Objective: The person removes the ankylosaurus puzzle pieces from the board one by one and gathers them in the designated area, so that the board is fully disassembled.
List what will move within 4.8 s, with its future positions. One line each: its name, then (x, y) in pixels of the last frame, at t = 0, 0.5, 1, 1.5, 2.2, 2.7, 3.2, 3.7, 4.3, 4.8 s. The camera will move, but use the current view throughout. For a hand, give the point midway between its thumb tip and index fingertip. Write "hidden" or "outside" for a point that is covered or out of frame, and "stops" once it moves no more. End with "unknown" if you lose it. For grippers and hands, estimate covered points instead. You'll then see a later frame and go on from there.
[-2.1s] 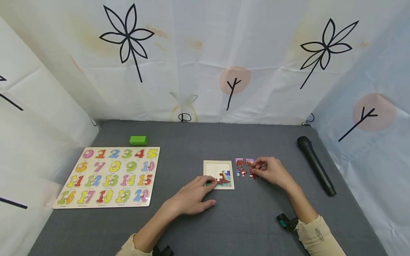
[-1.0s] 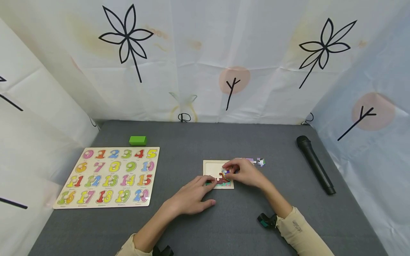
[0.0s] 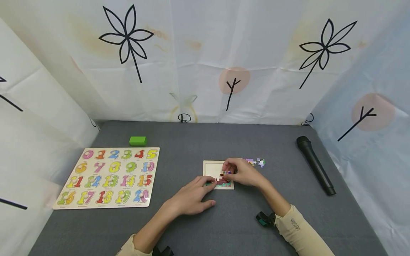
purple, white and brown puzzle piece: (226, 174) (230, 171) (249, 168) (263, 169) (263, 172) (264, 173) stops
left hand: (215, 193) (216, 193) (216, 193) (216, 193) (216, 192) (216, 195) (220, 201) stops
right hand: (223, 176) (227, 172) (246, 171) (260, 170) (262, 171) (263, 172) (252, 170) (218, 172) (209, 178) (209, 179)

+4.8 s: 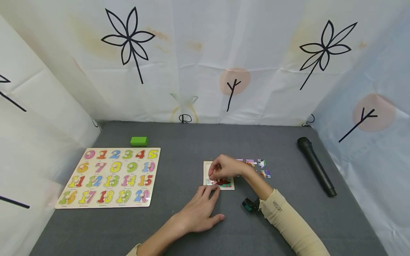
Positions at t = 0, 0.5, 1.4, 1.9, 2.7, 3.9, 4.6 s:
teal corner puzzle piece with dark red patch: (211, 181) (211, 181) (230, 177) (251, 174) (252, 179) (242, 186) (242, 186)
right hand: (210, 179) (209, 177) (231, 173) (252, 171) (255, 176) (237, 179) (218, 178)

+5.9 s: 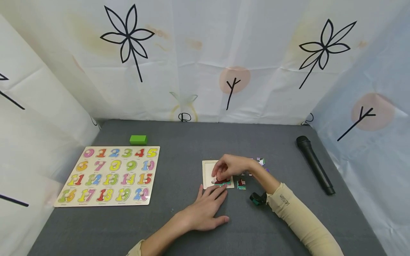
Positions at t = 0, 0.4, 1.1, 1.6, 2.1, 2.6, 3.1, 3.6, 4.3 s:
red-brown and teal edge puzzle piece: (218, 181) (218, 179) (237, 177) (250, 182) (253, 184) (253, 185) stops
right hand: (215, 179) (216, 176) (236, 174) (249, 179) (252, 183) (250, 184) (242, 183) (228, 181) (225, 182)

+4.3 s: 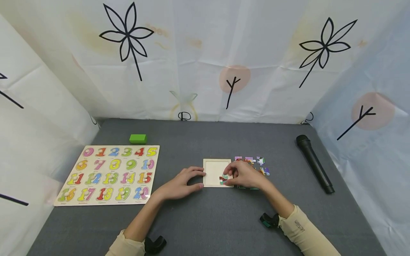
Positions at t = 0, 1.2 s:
right hand: (224, 181) (232, 176)

